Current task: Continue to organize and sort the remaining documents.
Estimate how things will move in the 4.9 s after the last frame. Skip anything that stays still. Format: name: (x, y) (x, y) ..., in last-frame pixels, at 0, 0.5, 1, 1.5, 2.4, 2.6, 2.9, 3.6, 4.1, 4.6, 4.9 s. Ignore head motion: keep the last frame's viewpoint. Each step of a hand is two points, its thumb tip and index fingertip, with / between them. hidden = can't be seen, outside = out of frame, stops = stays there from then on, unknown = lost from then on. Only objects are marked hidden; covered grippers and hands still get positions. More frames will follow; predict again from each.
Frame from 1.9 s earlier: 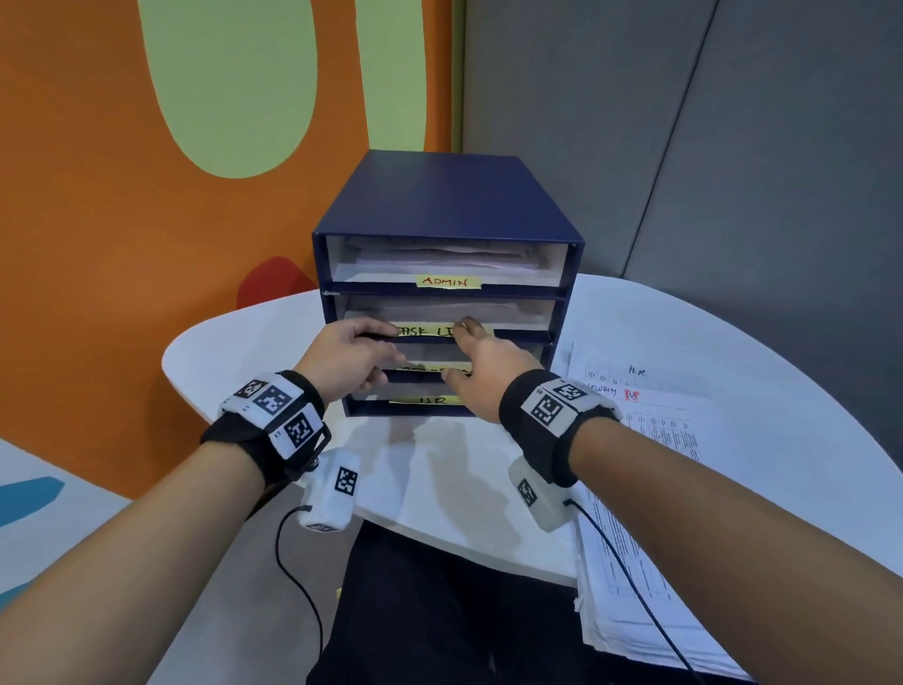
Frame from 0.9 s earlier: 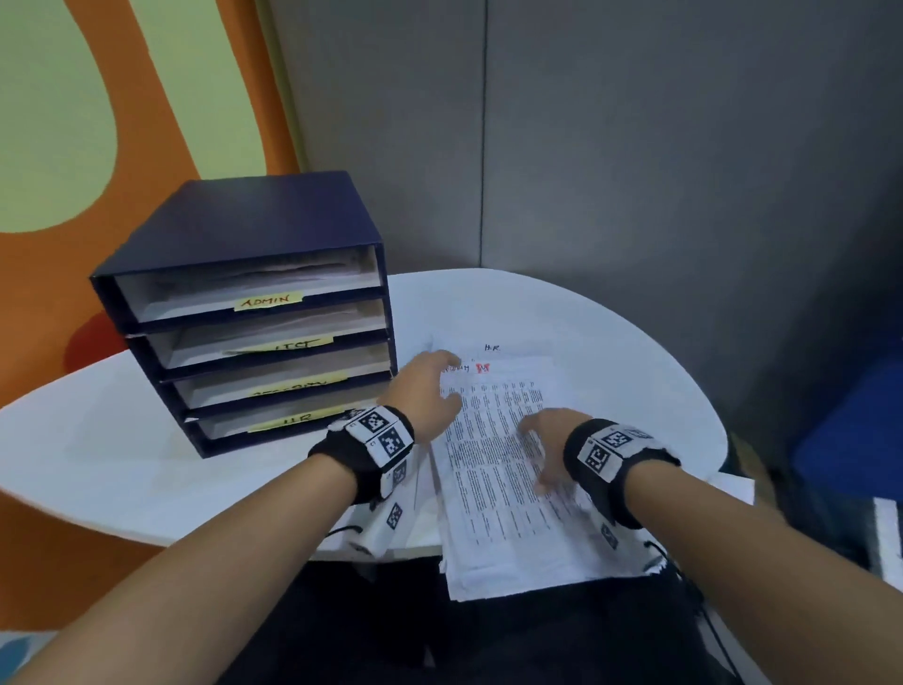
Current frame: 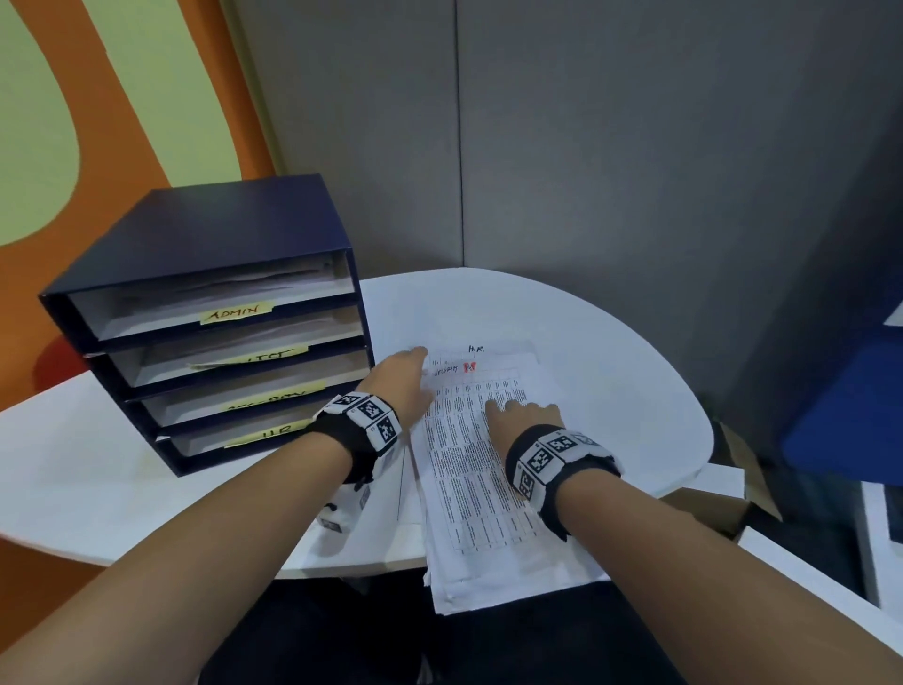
printed sheets with red-marked heading: (487, 469) (478, 485) (479, 495) (483, 501) (486, 500) (488, 498) (489, 504) (489, 501) (487, 502) (486, 500) (486, 507)
stack of printed documents: (494, 487) (485, 482) (484, 476) (488, 477) (491, 473) (492, 470) (491, 472) (491, 466) (489, 466) stops
left hand: (430, 389)/(422, 359) (423, 418)/(408, 425) (426, 381)/(424, 366) (422, 398)/(428, 394) (437, 375)/(437, 380) (424, 379)/(431, 386) (442, 438)/(438, 436) (437, 390)/(442, 391) (428, 376)/(426, 371) (440, 397)/(434, 395) (437, 425)/(435, 423)
right hand: (506, 452)/(497, 406) (507, 432)/(471, 375) (485, 449)/(462, 407) (483, 428)/(454, 374) (505, 441)/(474, 370) (505, 438)/(475, 356) (507, 433)/(490, 391) (505, 448)/(468, 371) (524, 450)/(493, 401) (507, 444)/(470, 370) (512, 444)/(484, 403)

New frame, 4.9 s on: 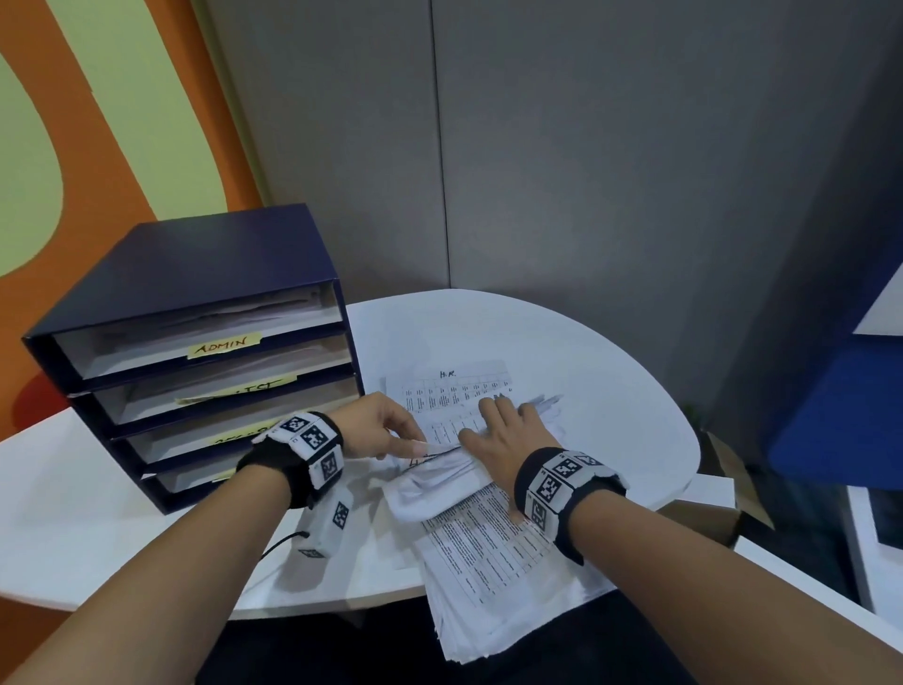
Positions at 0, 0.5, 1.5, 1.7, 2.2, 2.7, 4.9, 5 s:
left hand: (428, 450)/(426, 448) (428, 428)/(420, 412) (424, 425)/(408, 389) (422, 425)/(416, 407) (401, 450)/(427, 435) (409, 446)/(422, 433) (426, 444)/(419, 438) (418, 450)/(411, 442)
right hand: (503, 466)/(474, 426) (494, 463)/(469, 431) (506, 466)/(481, 428) (497, 461)/(477, 430) (496, 462)/(474, 431) (506, 468)/(474, 426) (508, 461)/(494, 404) (505, 462)/(491, 404)

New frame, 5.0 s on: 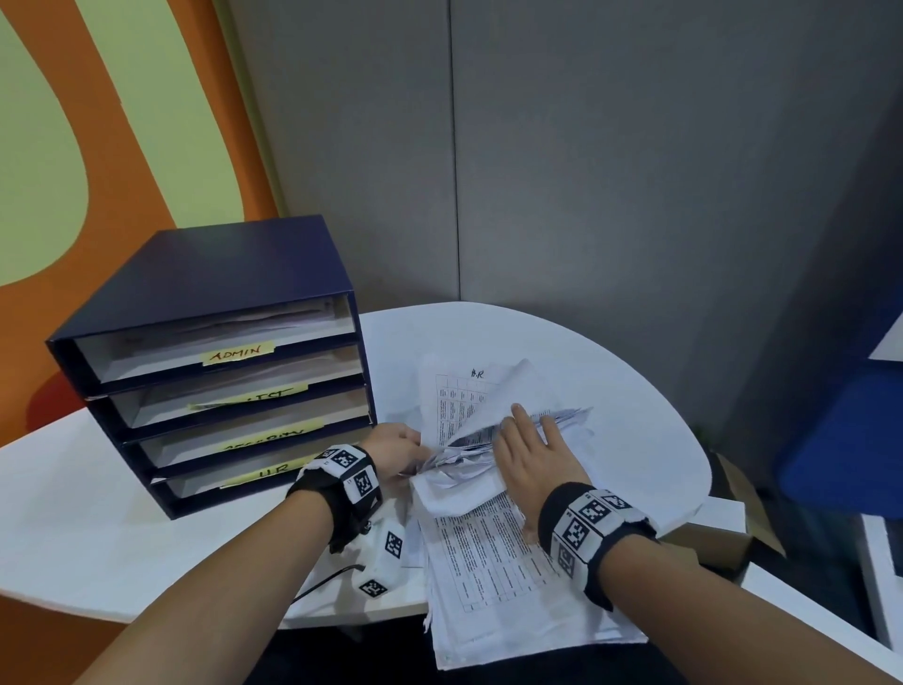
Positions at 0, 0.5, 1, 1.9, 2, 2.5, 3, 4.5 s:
printed sheet headed "Task List": hidden (439, 423) (454, 434) (443, 360) (436, 347) (425, 358) (445, 359) (334, 373)
printed sheets with red-marked heading: (487, 544) (489, 548) (493, 553) (524, 570) (524, 561) (522, 540) (514, 499) (455, 458)
stack of printed documents: (487, 506) (487, 511) (494, 518) (521, 545) (520, 539) (515, 527) (523, 533) (454, 475)
left hand: (425, 463)/(418, 455) (433, 465)/(456, 465) (418, 435)/(435, 407) (401, 322)/(399, 338) (393, 303)/(395, 315) (393, 309)/(391, 323) (444, 358)/(444, 386) (325, 308)/(331, 347)
right hand: (513, 479)/(501, 420) (510, 480)/(488, 423) (507, 473)/(509, 468) (541, 476)/(528, 463) (538, 473)/(525, 459) (533, 443)/(518, 429) (537, 385)/(527, 383) (446, 381)/(460, 345)

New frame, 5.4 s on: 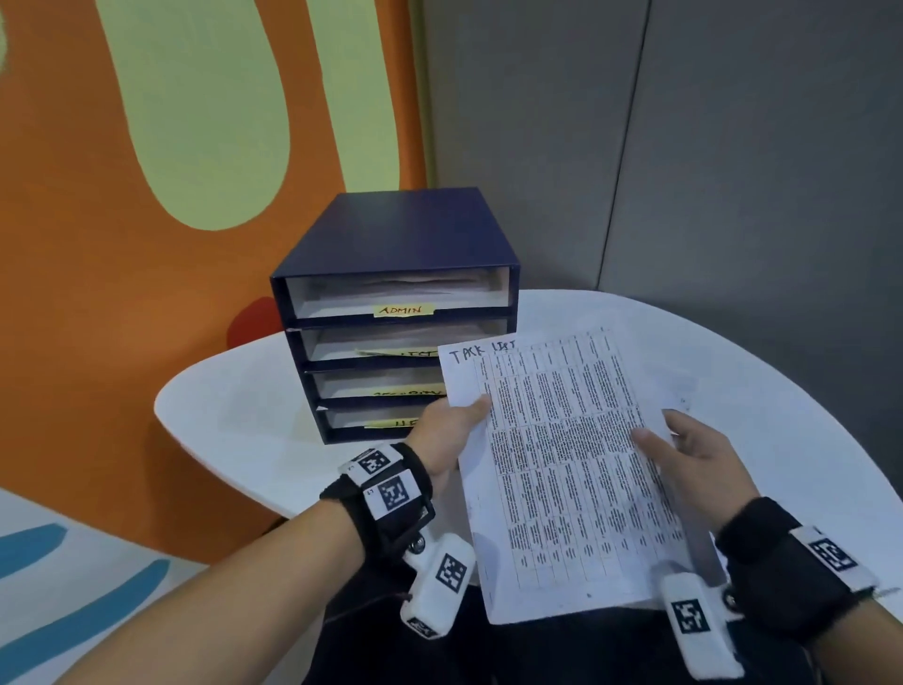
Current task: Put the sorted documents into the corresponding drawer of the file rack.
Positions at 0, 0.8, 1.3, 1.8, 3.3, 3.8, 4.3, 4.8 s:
printed sheet headed "Task List": (562, 469) (545, 490) (413, 424) (400, 356) (398, 338) (398, 340) (407, 339) (398, 343)
left hand: (488, 396)/(488, 395) (469, 415)/(466, 433) (356, 369)/(367, 394) (342, 351)/(345, 375) (356, 339)/(370, 355) (363, 344)/(363, 358) (371, 341)/(370, 351) (372, 377)/(365, 347)
right hand: (634, 433)/(629, 426) (596, 453)/(585, 452) (488, 394)/(476, 404) (468, 365)/(471, 373) (444, 332)/(444, 336) (437, 335)/(442, 334) (446, 349)/(433, 357) (418, 350)/(431, 345)

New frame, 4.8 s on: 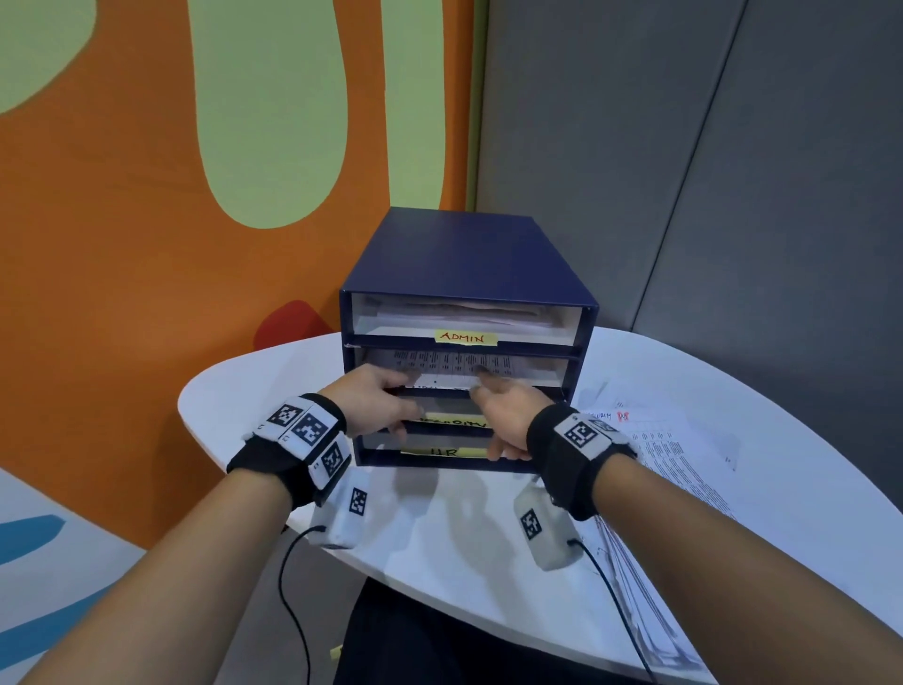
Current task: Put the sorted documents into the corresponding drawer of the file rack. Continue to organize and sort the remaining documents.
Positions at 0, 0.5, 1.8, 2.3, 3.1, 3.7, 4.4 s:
printed sheets with red-marked heading: (677, 473) (677, 473) (677, 473) (708, 523) (750, 506) (697, 522) (710, 558)
stack of printed documents: (677, 501) (677, 501) (677, 501) (681, 553) (698, 551) (686, 558) (728, 617)
left hand: (426, 405)/(415, 370) (427, 417)/(419, 371) (564, 438)/(575, 429) (585, 518)/(558, 469) (592, 634)/(575, 630) (609, 531)/(574, 496) (578, 525)/(571, 518)
right hand: (478, 381)/(484, 375) (448, 373)/(480, 355) (607, 440)/(603, 439) (731, 578)/(788, 580) (823, 574)/(806, 561) (706, 577)/(748, 558) (734, 595)/(761, 572)

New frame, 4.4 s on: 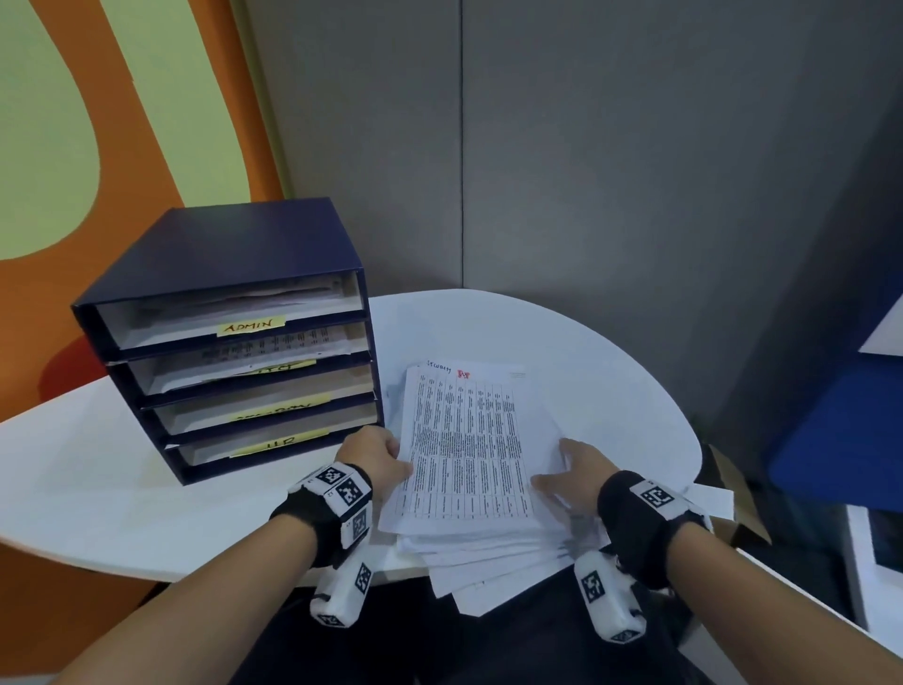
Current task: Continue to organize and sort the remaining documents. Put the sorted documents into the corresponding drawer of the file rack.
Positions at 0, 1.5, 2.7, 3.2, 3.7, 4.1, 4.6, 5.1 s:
printed sheets with red-marked heading: (473, 449) (506, 474) (450, 520) (288, 494) (263, 428) (251, 395) (268, 394) (268, 394)
left hand: (407, 465)/(395, 460) (434, 365)/(426, 357) (347, 454)/(359, 448) (189, 430)/(186, 436) (200, 432)/(196, 452) (168, 390)/(174, 410) (224, 398)/(238, 403) (389, 424)/(394, 417)
right hand: (531, 475)/(554, 451) (547, 393)/(545, 377) (504, 440)/(501, 437) (364, 435)/(358, 435) (343, 400)/(350, 412) (337, 377)/(340, 384) (349, 404)/(362, 388) (482, 478)/(486, 435)

